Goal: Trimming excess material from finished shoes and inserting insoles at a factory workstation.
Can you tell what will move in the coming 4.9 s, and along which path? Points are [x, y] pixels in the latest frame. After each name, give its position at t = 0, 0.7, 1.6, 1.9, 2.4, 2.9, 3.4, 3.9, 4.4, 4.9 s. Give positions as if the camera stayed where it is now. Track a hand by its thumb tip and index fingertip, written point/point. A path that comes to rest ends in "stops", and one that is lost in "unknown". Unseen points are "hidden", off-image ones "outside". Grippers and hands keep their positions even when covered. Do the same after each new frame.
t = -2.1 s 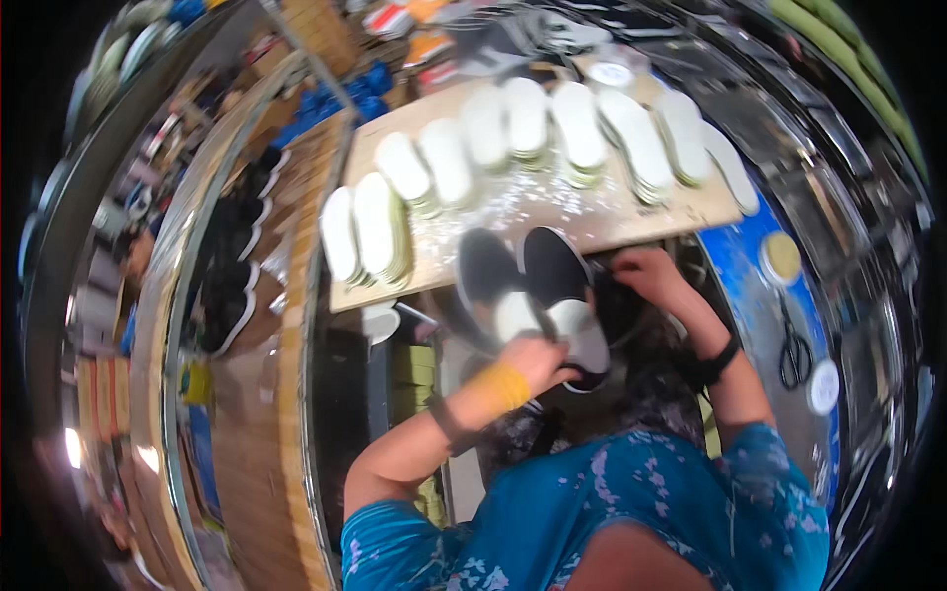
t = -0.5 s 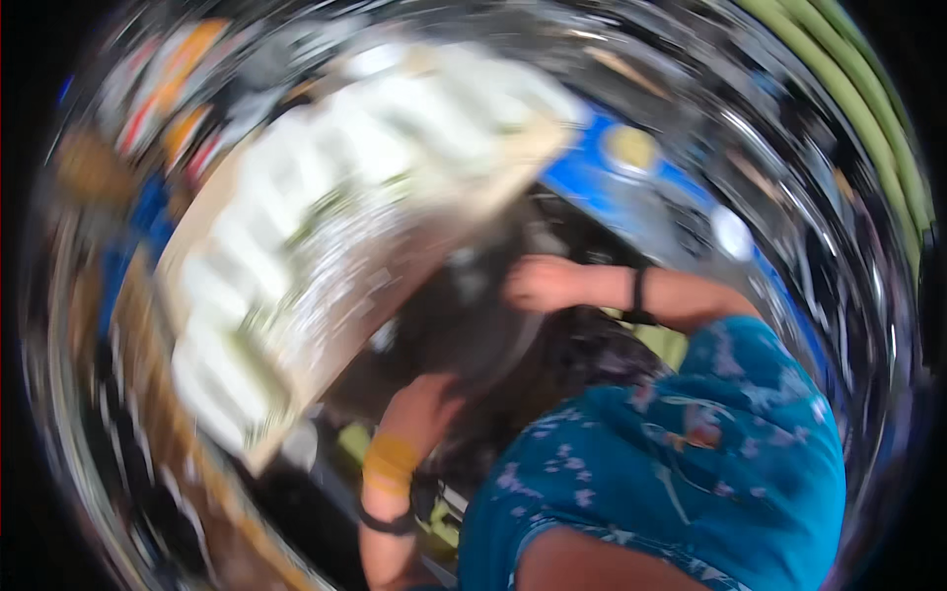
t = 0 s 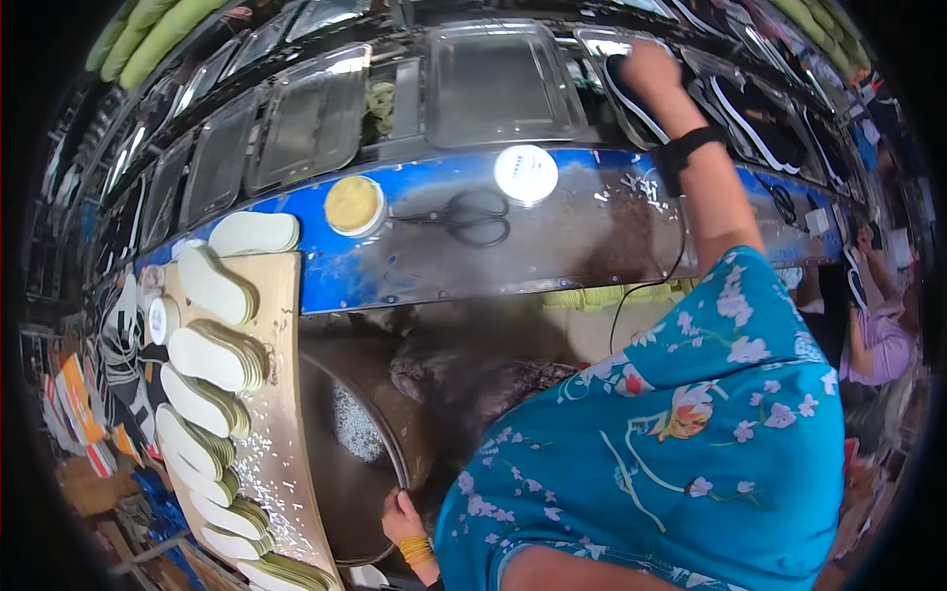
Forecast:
black scissors: [462, 217] [462, 217] [451, 216] [460, 203] [375, 359] [363, 473] [407, 462] [430, 471] [410, 504] [413, 503]
pair of black knit sneakers: [636, 98] [435, 129] [332, 543] [330, 531] [332, 559] [395, 567] [384, 575] outside outside [368, 589]
left hand: [401, 492]/[396, 490] [379, 509]/[367, 499] [343, 519]/[348, 529] [344, 502]/[354, 516] [375, 562]/[370, 557] [437, 583]/[422, 571] [414, 582]/[398, 571] outside/[392, 576] [400, 577]/[388, 559] [403, 570]/[389, 557]
right hand: [630, 68]/[632, 60] [505, 127]/[489, 108] [479, 217]/[471, 202] [480, 195]/[458, 178] [377, 386]/[350, 378] [378, 486]/[345, 482] [434, 478]/[385, 466] [447, 485]/[407, 477] [436, 508]/[399, 502] [439, 513]/[399, 507]

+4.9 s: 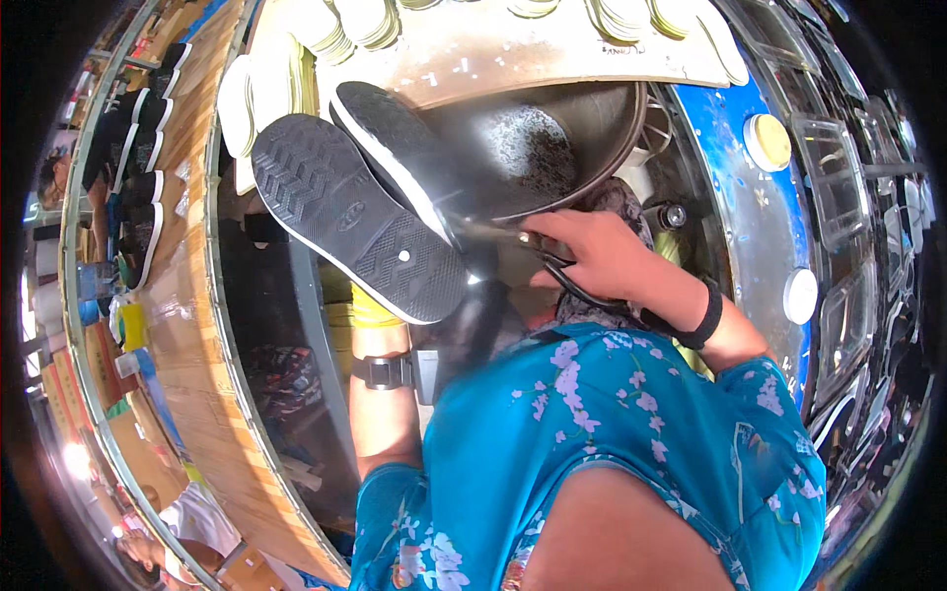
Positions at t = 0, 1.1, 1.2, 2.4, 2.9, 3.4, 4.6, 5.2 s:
black scissors: [536, 244] [493, 190] [488, 193] [726, 194] [710, 118] [567, 148] stops
pair of black knit sneakers: [367, 207] [217, 503] [226, 507] hidden hidden [232, 508] stops
left hand: [363, 242]/[382, 220] [217, 498]/[213, 501] [215, 507]/[209, 508] [531, 243]/[523, 240] [490, 181]/[483, 183] [479, 295]/[473, 289] [431, 283]/[429, 262] [429, 269]/[422, 265]
right hand: [538, 282]/[528, 227] [503, 213]/[491, 176] [494, 218]/[484, 180] [696, 198]/[722, 163] [676, 131]/[705, 114] [585, 172]/[580, 124] [560, 164]/[563, 125] [572, 165]/[572, 126]

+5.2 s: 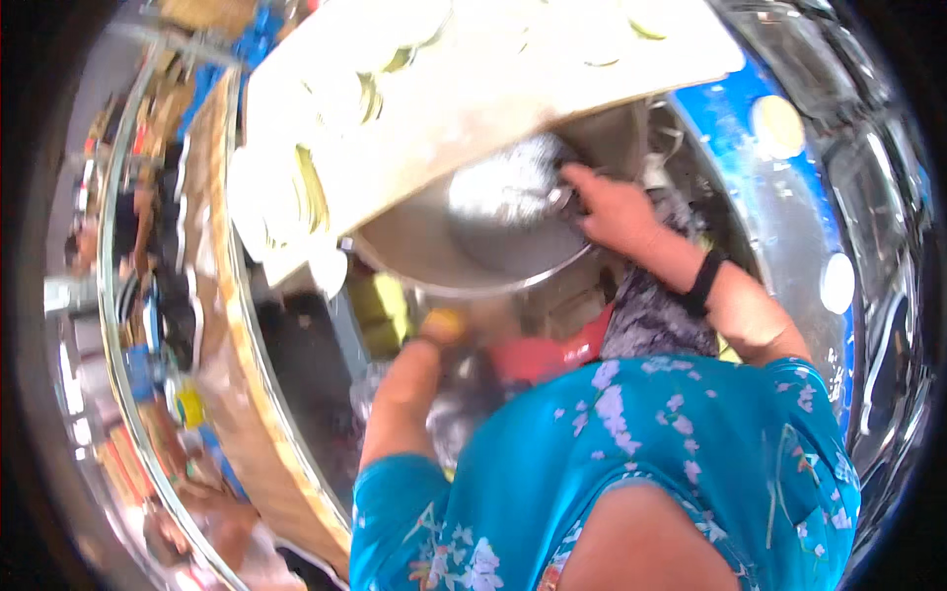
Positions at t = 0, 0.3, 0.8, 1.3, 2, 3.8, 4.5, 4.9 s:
black scissors: [565, 195] [656, 191] [788, 198] hidden hidden [660, 177] [604, 209] [557, 247]
pair of black slip-ons with tan trim: hidden [903, 353] [903, 353] [891, 339] [921, 278] [537, 192] [514, 209] [400, 314]
left hand: [466, 328]/[458, 324] [500, 341]/[493, 325] [502, 253]/[496, 249] [514, 250]/[504, 255] [491, 253]/[487, 244] [518, 231]/[500, 200] [521, 217]/[495, 227] [416, 339]/[432, 325]
right hand: [579, 211]/[569, 170] [566, 224]/[554, 182] [782, 235]/[790, 193] [878, 379]/[902, 360] unknown

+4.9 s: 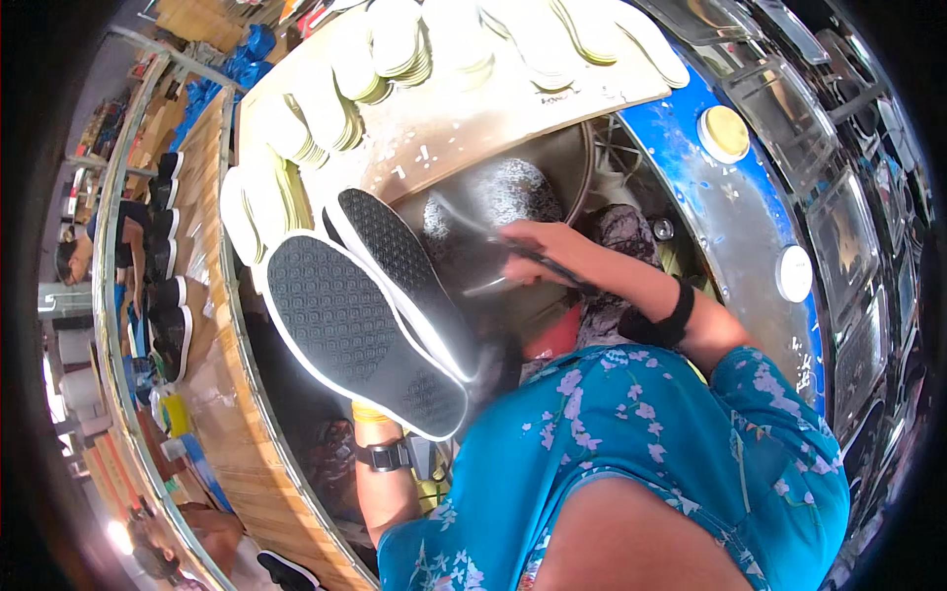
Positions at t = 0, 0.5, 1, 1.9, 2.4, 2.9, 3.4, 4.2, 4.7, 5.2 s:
black scissors: [511, 248] [466, 266] [492, 253] [674, 231] [742, 201] [748, 224] stops
pair of black slip-ons with tan trim: [377, 310] [410, 337] [430, 315] [376, 298] [372, 275] [441, 248] [440, 256] [440, 256] [440, 256] [424, 250]
white and green insole: hidden hidden hidden hidden hidden [459, 19] [457, 14] [311, 268] [393, 349] [397, 271]
white and green insole: hidden hidden hidden hidden hidden [529, 28] [522, 18] [571, 141] [423, 359] [448, 287]
left hand: [391, 331]/[406, 321] [380, 363]/[404, 351] [403, 340]/[411, 325] [359, 340]/[388, 328] [345, 320]/[376, 305] [435, 251]/[425, 226] [489, 65]/[465, 42] [197, 325]/[207, 304] [427, 433]/[429, 400] [416, 311]/[414, 311]
right hand: [508, 264]/[491, 247] [449, 284]/[452, 243] [478, 281]/[481, 235] [653, 225]/[674, 202] [737, 206]/[748, 186] [559, 85]/[552, 58] [543, 70]/[546, 55] [712, 69]/[696, 52] [481, 427]/[439, 429] [499, 316]/[480, 309]

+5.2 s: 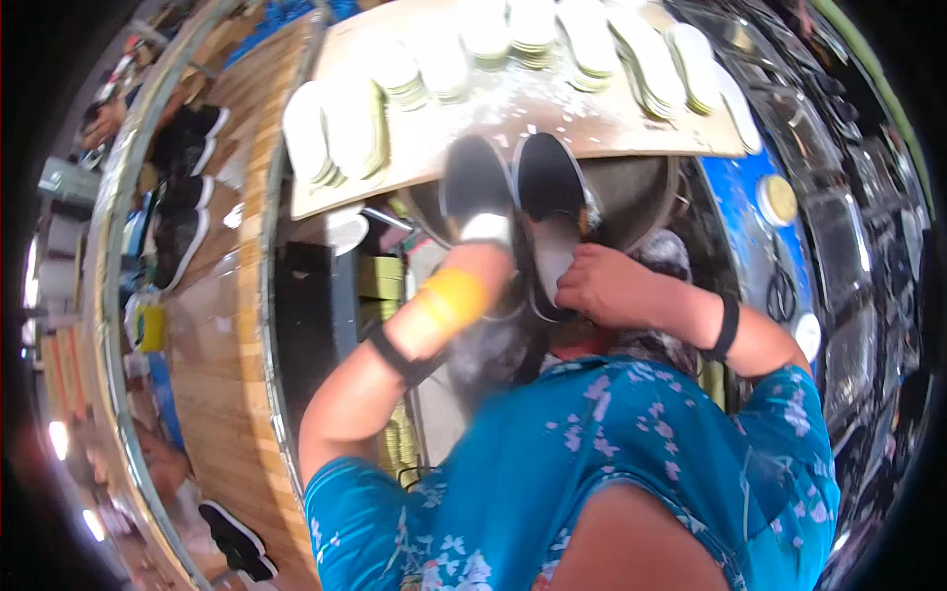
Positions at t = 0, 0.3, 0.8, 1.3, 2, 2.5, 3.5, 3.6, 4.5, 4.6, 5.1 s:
pair of black slip-ons with tan trim: [515, 222] [523, 220] [516, 224] [181, 233] hidden hidden hidden hidden hidden hidden hidden
pair of black knit sneakers: hidden hidden hidden hidden hidden hidden hidden hidden [851, 406] [869, 400] [563, 190]
left hand: [487, 279]/[483, 279] [503, 287]/[498, 280] [521, 246]/[515, 236] [153, 231]/[159, 241] [119, 218]/[106, 219] [194, 243]/[167, 266] [273, 186]/[264, 157] [359, 203]/[374, 163] [570, 276]/[551, 267] [582, 269]/[575, 259] [520, 189]/[504, 171]
right hand: [582, 303]/[566, 291] [572, 291]/[569, 282] [568, 270]/[557, 255] [570, 272]/[569, 268] [583, 283]/[590, 279] [582, 284]/[594, 283] [545, 277]/[547, 265] [569, 254]/[570, 241] [861, 410]/[855, 419] [882, 390]/[874, 400] [585, 290]/[599, 281]

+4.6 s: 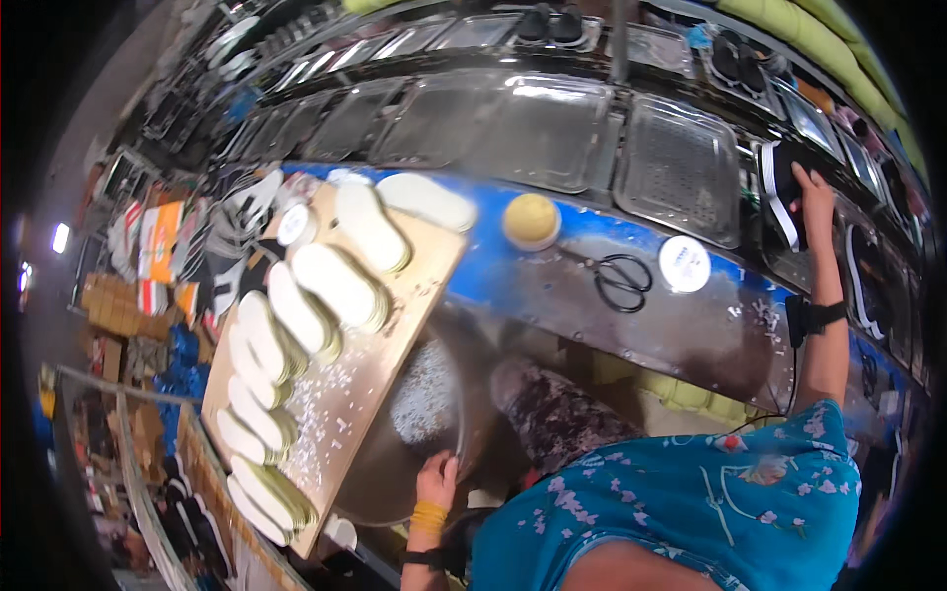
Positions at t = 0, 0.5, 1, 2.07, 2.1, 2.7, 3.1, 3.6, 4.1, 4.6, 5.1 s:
black scissors: [613, 276] [613, 276] [613, 276] [430, 460] [428, 461] [456, 478] [477, 470] [436, 501] [430, 509] [420, 461] [415, 482]
pair of black knit sneakers: [792, 195] [368, 471] [382, 472] [409, 535] [410, 538] [398, 525] [369, 533] [360, 541] [365, 524] [346, 569] outside
left hand: [455, 461]/[449, 454] [350, 498]/[342, 481] [371, 496]/[381, 505] [406, 562]/[403, 549] [408, 565]/[405, 549] [390, 561]/[372, 553] [399, 559]/[386, 550] [418, 543]/[409, 531] [388, 515]/[382, 500] outside outside
right hand: [791, 169]/[795, 185] [441, 508]/[441, 497] [553, 334]/[554, 319] [441, 479]/[403, 453] [442, 483]/[394, 453] [477, 498]/[435, 469] [487, 488]/[472, 461] [457, 512]/[428, 492] [453, 516]/[414, 503] [438, 481]/[413, 461] [427, 496]/[407, 477]

